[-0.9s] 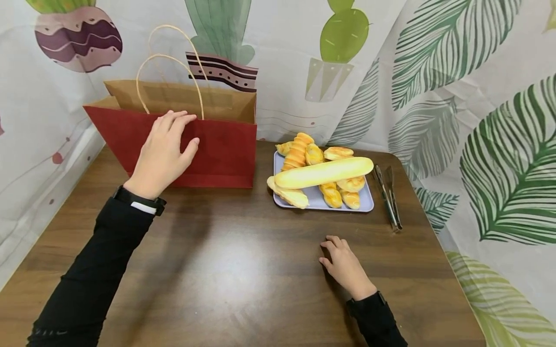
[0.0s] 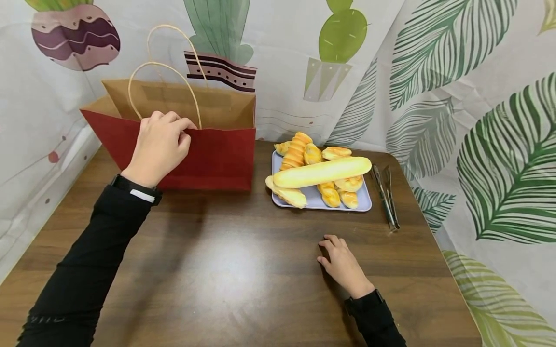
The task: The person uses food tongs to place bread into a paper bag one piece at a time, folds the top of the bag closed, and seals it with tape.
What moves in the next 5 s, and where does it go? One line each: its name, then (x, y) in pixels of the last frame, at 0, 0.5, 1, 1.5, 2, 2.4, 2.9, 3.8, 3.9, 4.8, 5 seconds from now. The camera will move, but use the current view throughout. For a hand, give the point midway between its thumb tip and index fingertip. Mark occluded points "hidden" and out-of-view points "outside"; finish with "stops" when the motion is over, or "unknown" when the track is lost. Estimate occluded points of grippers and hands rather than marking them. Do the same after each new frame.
red paper bag: (181, 136) (180, 147) (179, 160) (181, 174) (184, 188) (187, 196) stops
left hand: (184, 132) (185, 144) (188, 161) (192, 180) (197, 200) (201, 210) (199, 210) (116, 142) (115, 148) (86, 154) (89, 152)

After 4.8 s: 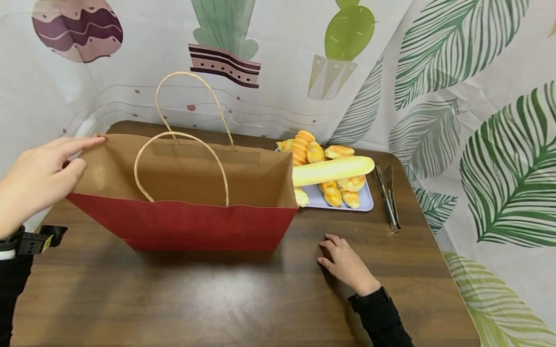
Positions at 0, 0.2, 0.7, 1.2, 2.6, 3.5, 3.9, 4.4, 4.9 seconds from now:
metal food tongs: (388, 198) (388, 198) (388, 198) (388, 198) (388, 192) (389, 192) (393, 191) (401, 188) (404, 187)
right hand: (316, 252) (317, 251) (334, 232) (365, 210) (388, 206) (393, 204) (397, 202) (405, 201) (411, 199)

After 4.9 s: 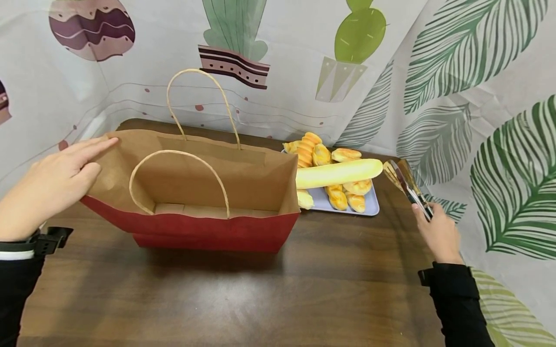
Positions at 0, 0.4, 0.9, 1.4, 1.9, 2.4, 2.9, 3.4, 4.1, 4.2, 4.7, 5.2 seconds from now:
metal food tongs: (412, 192) (416, 192) (397, 192) (358, 210) (350, 220) (345, 217) (335, 206) (342, 205) (362, 192) (366, 189) (361, 183) (321, 187)
long baguette: (334, 173) (334, 173) (334, 173) (334, 173) (334, 173) (334, 173) (334, 173) (332, 169) (347, 144) (352, 140) (342, 125) (302, 132)
right hand: (418, 205) (423, 204) (402, 205) (367, 225) (350, 229) (344, 226) (332, 215) (339, 213) (360, 206) (364, 204) (361, 204) (330, 208)

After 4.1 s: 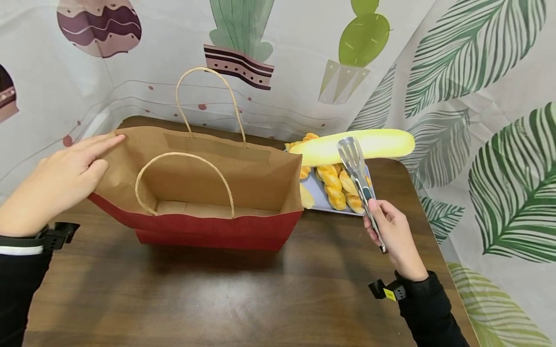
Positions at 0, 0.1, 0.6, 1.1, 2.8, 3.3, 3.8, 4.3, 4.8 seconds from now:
metal food tongs: (365, 193) (369, 190) (365, 183) (326, 187) hidden hidden (256, 235) (265, 239) (284, 233)
long baguette: (350, 146) (355, 141) (346, 127) (307, 132) hidden hidden (198, 173) (203, 186) (195, 200)
right hand: (362, 206) (366, 204) (364, 204) (334, 207) unknown

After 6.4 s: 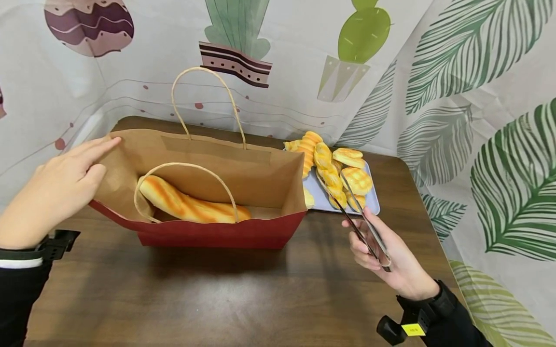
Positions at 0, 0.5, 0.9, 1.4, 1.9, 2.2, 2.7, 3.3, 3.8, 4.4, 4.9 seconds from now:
metal food tongs: (354, 218) (344, 207) (339, 200) (332, 195) (336, 199) (343, 204) (360, 217) (370, 231) (343, 233) (295, 234) (291, 231)
twisted bread stick: (330, 175) (330, 175) (330, 175) (328, 174) (328, 175) (328, 174) (334, 171) (329, 159) (282, 147) (221, 158) (220, 162)
right hand: (352, 218) (344, 211) (338, 204) (333, 197) (336, 201) (341, 205) (357, 220) (368, 237) (341, 245) (296, 249) (288, 239)

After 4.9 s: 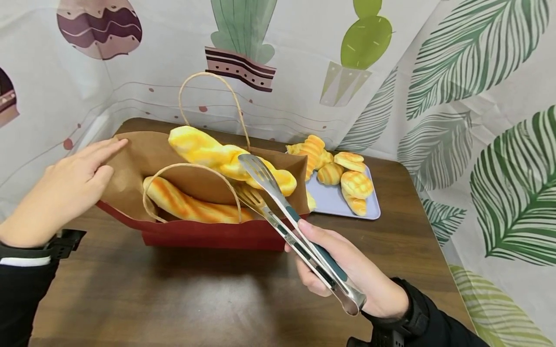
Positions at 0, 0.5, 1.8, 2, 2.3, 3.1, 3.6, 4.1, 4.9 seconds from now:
metal food tongs: (295, 231) (298, 232) (365, 208) (368, 211) (361, 219) (328, 223) (326, 217) (328, 210) (343, 192)
small oblong bread loaf: (311, 201) (311, 201) (311, 201) (311, 201) (311, 201) (311, 201) (311, 201) (316, 184) (318, 148)
right hand: (292, 239) (298, 240) (362, 215) (364, 215) (357, 224) (329, 239) (331, 231) (334, 226) (350, 214)

